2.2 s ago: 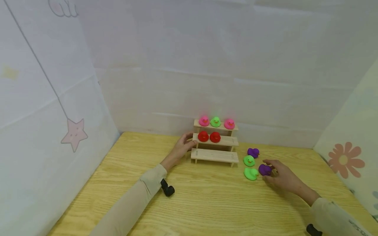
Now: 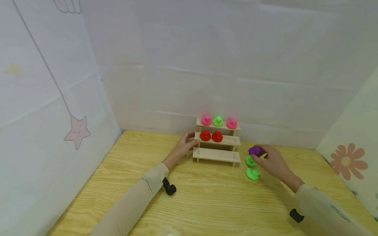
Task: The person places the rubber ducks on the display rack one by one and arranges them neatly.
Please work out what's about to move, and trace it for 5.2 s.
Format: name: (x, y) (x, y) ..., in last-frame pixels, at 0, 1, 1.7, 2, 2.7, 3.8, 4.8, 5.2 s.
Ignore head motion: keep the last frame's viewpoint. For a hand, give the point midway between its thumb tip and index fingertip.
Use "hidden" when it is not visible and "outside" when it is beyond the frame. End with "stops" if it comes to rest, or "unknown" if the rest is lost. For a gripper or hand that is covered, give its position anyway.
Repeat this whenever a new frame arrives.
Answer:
purple rubber duck: (256, 151) (232, 138) stops
right hand: (248, 151) (226, 139) (225, 139) (225, 140) (237, 144) (251, 152) stops

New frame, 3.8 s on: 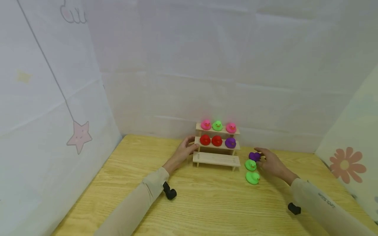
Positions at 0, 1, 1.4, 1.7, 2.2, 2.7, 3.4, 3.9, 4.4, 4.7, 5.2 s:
purple rubber duck: (255, 157) (255, 156) (256, 155) (258, 154) (257, 153) (246, 154) (225, 153) (209, 153) (204, 155) stops
right hand: (251, 155) (250, 157) (251, 156) (253, 155) (250, 155) (240, 157) (219, 158) (204, 156) (198, 157) stops

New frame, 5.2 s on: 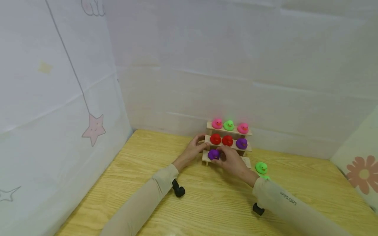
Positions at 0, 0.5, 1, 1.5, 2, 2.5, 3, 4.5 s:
green rubber duck: (266, 178) (266, 178) (266, 178) (266, 178) (266, 178) (265, 181) (264, 181) (235, 160)
right hand: (209, 157) (213, 157) (230, 163) (248, 166) (256, 178) (257, 180) (256, 181) (228, 162)

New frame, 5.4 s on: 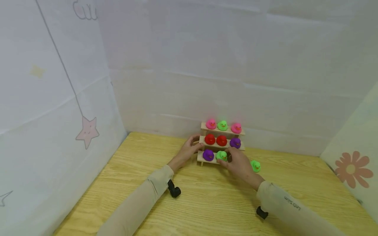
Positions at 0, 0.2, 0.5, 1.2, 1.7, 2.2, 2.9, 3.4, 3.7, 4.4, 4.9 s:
green rubber duck: (256, 166) (256, 166) (256, 166) (256, 166) (256, 166) (256, 166) (255, 166) (255, 166) (255, 164) (249, 160) (240, 160)
right hand: (215, 158) (215, 158) (215, 159) (231, 162) (252, 165) (252, 165) (249, 166) (249, 166) (249, 164) (243, 160) (235, 160)

